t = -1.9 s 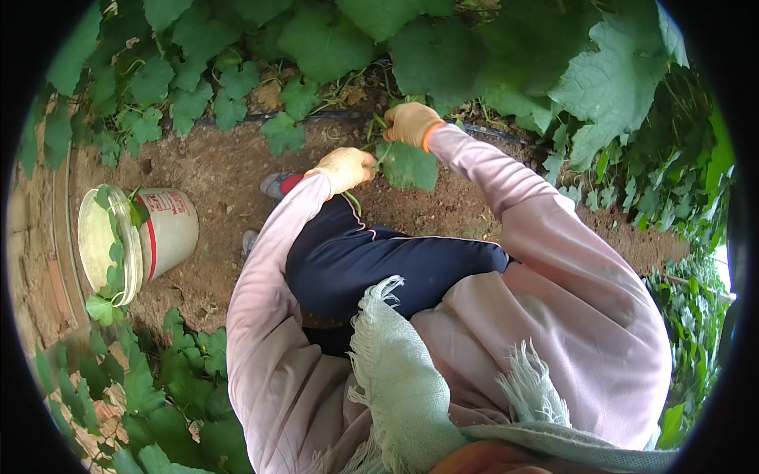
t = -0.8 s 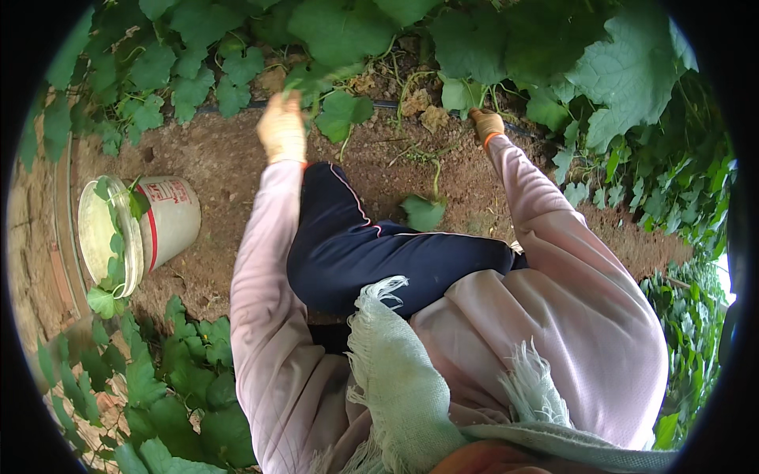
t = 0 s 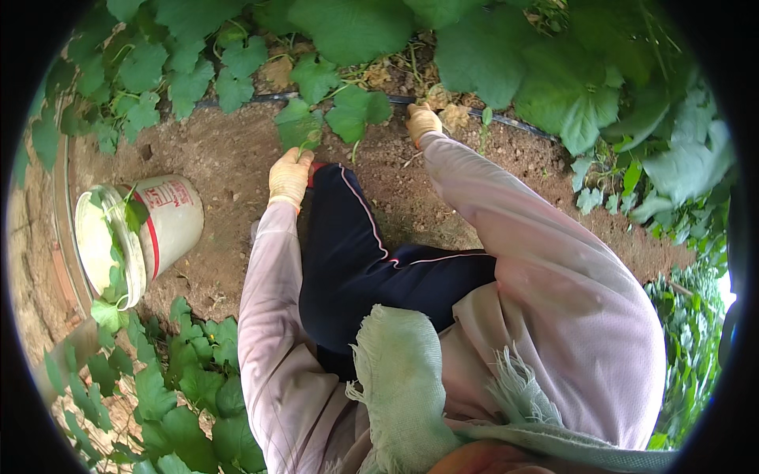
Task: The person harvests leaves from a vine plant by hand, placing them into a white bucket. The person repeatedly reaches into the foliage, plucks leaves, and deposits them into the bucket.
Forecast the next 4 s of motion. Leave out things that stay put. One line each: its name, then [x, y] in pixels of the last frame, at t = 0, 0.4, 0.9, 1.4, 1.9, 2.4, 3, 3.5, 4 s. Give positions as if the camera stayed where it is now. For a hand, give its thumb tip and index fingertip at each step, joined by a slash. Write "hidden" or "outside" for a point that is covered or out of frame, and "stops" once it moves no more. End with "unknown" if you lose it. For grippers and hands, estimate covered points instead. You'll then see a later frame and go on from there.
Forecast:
white plastic bucket: [139, 235] [139, 235] [139, 235] [139, 235] [139, 235] [139, 235] [125, 234] [123, 241] [116, 242]
green leaf with stalk: [299, 124] [293, 131] [274, 141] [29, 299] hidden hidden hidden hidden hidden
lobed green leaf: [357, 113] [340, 115] [298, 120] [53, 264] hidden hidden hidden hidden hidden
broad green vine leaf: [507, 193] [507, 193] [507, 193] [507, 193] [510, 200] [513, 206] [467, 198] [65, 177] [98, 215]
left hand: [307, 153]/[306, 159] [308, 155]/[311, 159] [285, 155]/[286, 145] [70, 271]/[58, 267] [122, 265]/[108, 265] [144, 258]/[115, 249] [135, 235]/[129, 245] [138, 240]/[133, 249] [145, 268]/[120, 274]
right hand: [405, 124]/[407, 115] [362, 113]/[372, 103] [304, 179]/[298, 147] [461, 181]/[467, 165] [442, 169]/[447, 162] [463, 194]/[458, 180] [439, 157]/[432, 149] [81, 279]/[70, 283] [177, 117]/[172, 103]

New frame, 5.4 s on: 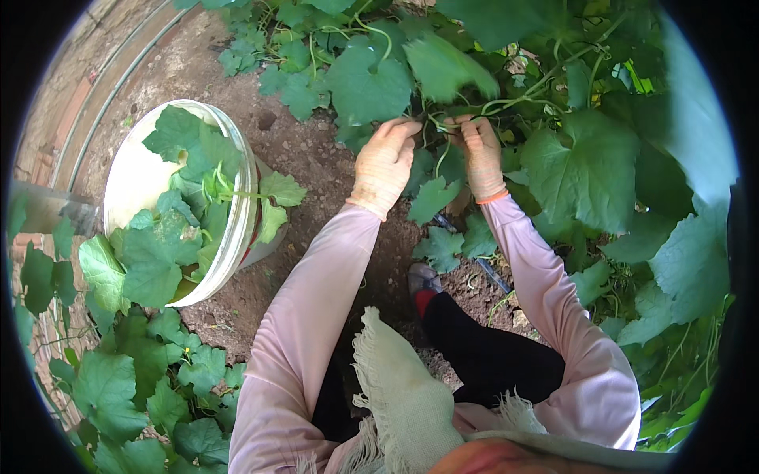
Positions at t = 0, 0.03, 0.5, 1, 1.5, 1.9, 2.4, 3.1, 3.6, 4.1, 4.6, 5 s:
bunch of green and yellow leaves: hidden hidden [405, 55] [425, 78] [412, 168] [368, 195] [389, 209] [426, 182] [377, 218] [340, 193] [378, 217] [366, 196]
left hand: [415, 141]/[420, 126] [418, 140]/[425, 124] [412, 108]/[395, 102] [441, 141]/[443, 138] [372, 132]/[360, 124] [399, 165]/[392, 158] [436, 196]/[427, 193] [438, 145]/[436, 143] [382, 149]/[380, 136] [385, 171]/[384, 170] [394, 152]/[388, 146] [385, 142]/[387, 129]
right hand: [468, 119]/[459, 120] [467, 124]/[458, 125] [439, 144]/[435, 139] [449, 132]/[447, 135] [481, 111]/[472, 115] [478, 116]/[467, 109] [418, 131]/[414, 111] [450, 139]/[444, 132] [468, 123]/[457, 123] [431, 137]/[431, 130] [407, 122]/[413, 118] [401, 129]/[395, 130]

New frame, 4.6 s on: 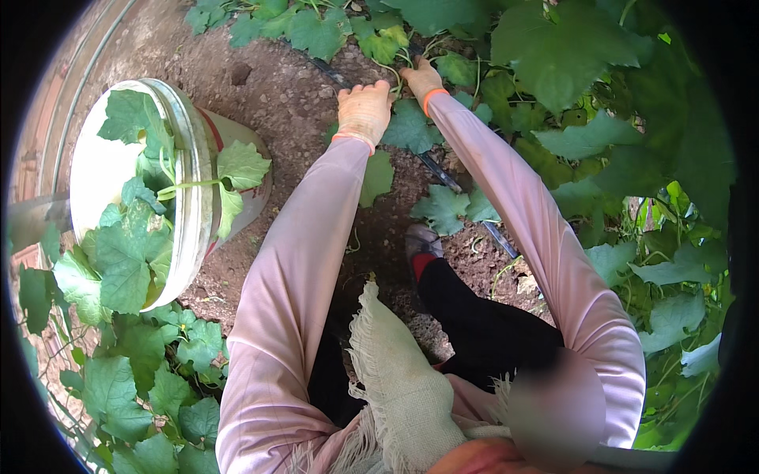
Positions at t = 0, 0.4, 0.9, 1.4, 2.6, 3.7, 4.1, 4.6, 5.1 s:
white plastic bucket: [166, 192] [166, 192] [166, 192] [166, 192] [166, 192] [166, 192] [166, 192] [152, 187] [181, 151]
bunch of green and yellow leaves: [370, 172] [357, 149] [366, 161] [352, 118] [105, 155] stops
green leaf with long curved stalk: [410, 127] [410, 127] [410, 127] [410, 127] [410, 127] [394, 182] [305, 234] [121, 259] hidden
left hand: [386, 99]/[379, 92] [375, 88]/[377, 73] [379, 96]/[379, 80] [385, 102]/[381, 96] [85, 189]/[78, 154] [449, 173]/[444, 178] [395, 233]/[396, 219] [94, 265]/[74, 253] [135, 268]/[114, 269]
right hand: [402, 65]/[409, 60] [394, 73]/[387, 74] [394, 72]/[389, 72] [405, 61]/[398, 65] [457, 128]/[456, 118] [470, 142]/[466, 146] [472, 141]/[481, 134] [281, 192]/[279, 107] [118, 221]/[73, 220]

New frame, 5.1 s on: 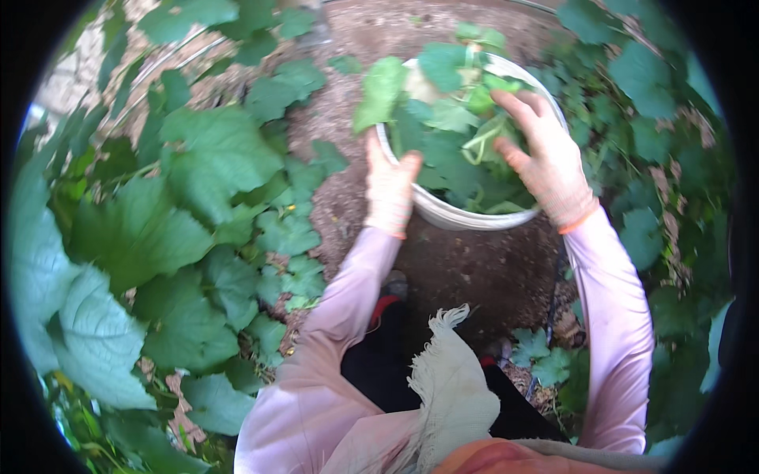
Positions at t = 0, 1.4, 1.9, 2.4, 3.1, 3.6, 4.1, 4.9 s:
white plastic bucket: [472, 142] [489, 141] [494, 141] [488, 140] [469, 155] [442, 183] [452, 197] [430, 227]
left hand: [415, 156]/[378, 126] [423, 159]/[378, 137] [430, 157]/[380, 133] [423, 162]/[373, 136] [414, 170]/[374, 134] [393, 179]/[359, 159] [400, 191]/[359, 179] [376, 237]/[377, 237]
right hand: [503, 151]/[497, 102] [490, 144]/[467, 116] [483, 63]/[473, 41] [545, 99]/[549, 75] [551, 124]/[551, 105] [555, 130]/[551, 114] [550, 151]/[554, 143] [526, 216]/[534, 228]

